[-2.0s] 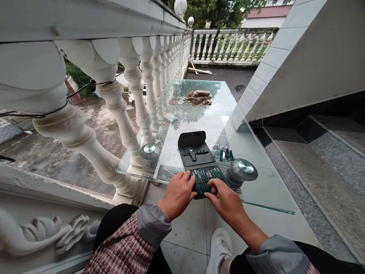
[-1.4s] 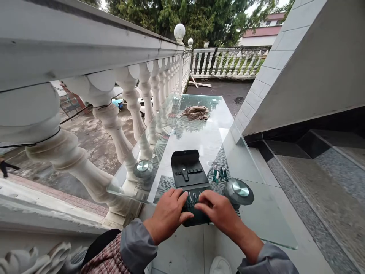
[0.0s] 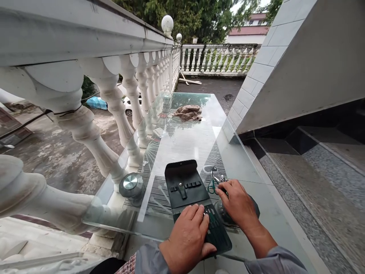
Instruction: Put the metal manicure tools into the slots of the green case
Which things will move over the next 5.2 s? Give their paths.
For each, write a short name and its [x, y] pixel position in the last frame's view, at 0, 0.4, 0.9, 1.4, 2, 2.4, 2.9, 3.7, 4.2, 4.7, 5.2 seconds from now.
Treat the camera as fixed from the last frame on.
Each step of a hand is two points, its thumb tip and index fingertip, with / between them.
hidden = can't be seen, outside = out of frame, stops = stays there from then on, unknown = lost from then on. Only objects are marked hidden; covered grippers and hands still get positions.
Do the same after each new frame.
green-handled cuticle nipper: [214, 180] [214, 180] [211, 179] [209, 182] [211, 186] [210, 185] [212, 181] [200, 196] [189, 208] [198, 204] [205, 198]
left hand: [217, 255]/[209, 218] [218, 254]/[209, 217] [218, 254]/[209, 218] [218, 254]/[209, 219] [218, 255]/[209, 218] [217, 256]/[209, 219] [217, 256]/[209, 220] [204, 225]/[193, 193] [194, 211]/[196, 201] [193, 209]/[196, 198] [203, 226]/[202, 210]
right hand: [218, 189]/[218, 190] [213, 189]/[214, 192] [210, 187]/[212, 194] [216, 188]/[215, 195] [225, 184]/[224, 190] [215, 188]/[217, 189] [214, 186]/[216, 193] [209, 202]/[209, 208] [202, 223]/[198, 202] [210, 222]/[207, 206] [210, 211]/[214, 202]

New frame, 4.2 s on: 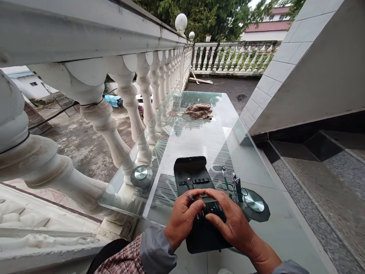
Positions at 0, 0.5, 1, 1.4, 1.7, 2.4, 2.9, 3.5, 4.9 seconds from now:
green-handled cuticle nipper: [197, 198] [206, 196] [213, 192] [209, 186] [208, 184] [208, 183] [208, 183] [208, 183] hidden
large nail clipper: [236, 183] [236, 183] [236, 183] [236, 183] [236, 183] [236, 183] [237, 184] [219, 181] [194, 167]
left hand: [203, 200]/[205, 193] [202, 199]/[204, 190] [210, 218]/[209, 202] [209, 219]/[209, 204] [208, 219]/[209, 206] [215, 228]/[212, 206] [216, 229]/[213, 205] [201, 206]/[199, 188] [186, 186]/[191, 186]
right hand: [210, 213]/[207, 193] [218, 212]/[215, 198] [218, 204]/[222, 196] [210, 196]/[217, 191] [208, 194]/[215, 192] [246, 188]/[243, 186] [237, 188]/[239, 182] [221, 179]/[220, 173] [195, 167]/[198, 161]

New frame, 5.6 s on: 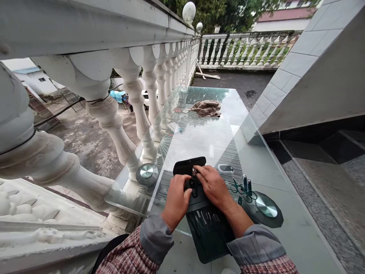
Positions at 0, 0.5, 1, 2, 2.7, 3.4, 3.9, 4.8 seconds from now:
left hand: [189, 191]/[192, 179] [192, 205]/[192, 179] [191, 205]/[194, 181] [191, 204]/[194, 187] [192, 203]/[194, 201] [187, 189]/[191, 184] [191, 192]/[195, 193] [192, 192]/[194, 197]
right hand: [198, 174]/[193, 167] [196, 175]/[193, 168] [196, 174]/[192, 168] [196, 174]/[192, 168] [197, 175]/[193, 170] [194, 176]/[189, 173] [203, 172]/[204, 168] [198, 177]/[195, 172]

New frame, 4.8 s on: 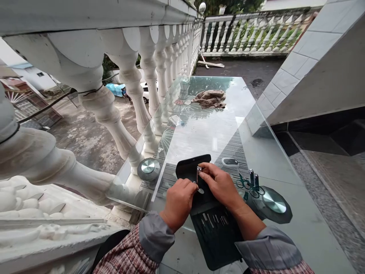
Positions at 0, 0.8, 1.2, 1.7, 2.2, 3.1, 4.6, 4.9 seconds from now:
green manicure case: [208, 207] [206, 214] [207, 215] [207, 214] [207, 214] [208, 216] [209, 211] [210, 213]
large nail clipper: [198, 176] [198, 178] [199, 181] [204, 177] [211, 181] [218, 196] [201, 193] [205, 196]
left hand: [195, 188]/[197, 193] [194, 188]/[197, 190] [193, 188]/[196, 191] [193, 189]/[196, 192] [199, 201]/[202, 183] [197, 196]/[198, 200] [197, 191]/[201, 189] [198, 192]/[202, 193]
right hand: [202, 173]/[198, 167] [199, 176]/[197, 173] [199, 175]/[198, 175] [202, 171]/[204, 166] [210, 172]/[212, 167] [226, 193]/[226, 187] [203, 180]/[196, 182] [213, 173]/[206, 173]

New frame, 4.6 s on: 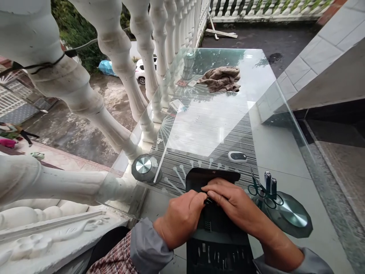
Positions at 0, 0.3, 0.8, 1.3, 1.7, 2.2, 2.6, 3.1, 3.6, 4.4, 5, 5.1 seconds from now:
green manicure case: [217, 231] [217, 233] [218, 234] [219, 231] [218, 234] [217, 234] [217, 234] [218, 237] [220, 240] [222, 247] stops
large nail clipper: [208, 211] [212, 217] stops
small green nail clipper: [268, 183] [268, 183] [268, 183] [268, 183] [268, 181] [270, 186] [255, 203] [230, 200] [229, 200] [233, 218] stops
small green nail clipper: [274, 188] [274, 188] [274, 188] [274, 188] [274, 188] [274, 188] [274, 188] [274, 188] [274, 188] [270, 178] [240, 194] [232, 192]
left hand: [202, 205]/[206, 201] [203, 206]/[207, 206] [214, 218]/[215, 211] [212, 210]/[217, 205] [209, 208]/[215, 202] stops
right hand: [210, 192]/[200, 192] [225, 186]/[215, 182] [287, 183]/[275, 173] [282, 182]/[282, 174] [270, 179]/[269, 178] [272, 180]/[273, 179] [254, 188]/[250, 180] [227, 180]/[227, 181] [225, 181]/[224, 183] [264, 177]/[265, 169] [238, 195]/[235, 182] [230, 191]/[229, 178]

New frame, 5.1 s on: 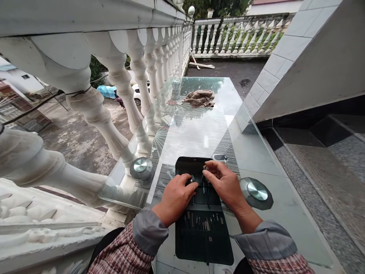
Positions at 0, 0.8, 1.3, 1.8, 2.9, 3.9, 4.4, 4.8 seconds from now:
small green nail clipper: [205, 171] [201, 178] [200, 184] stops
small green-handled scissors: [233, 176] [233, 176] [233, 176] [233, 176] [232, 176] [243, 171] [208, 197] [200, 194]
right hand: [204, 171]/[205, 164] [200, 169]/[198, 167] [204, 168]/[200, 173] [233, 159]/[228, 158] [232, 171]/[231, 173] [242, 168]/[241, 166] [208, 200]/[203, 201] [202, 197]/[200, 199]

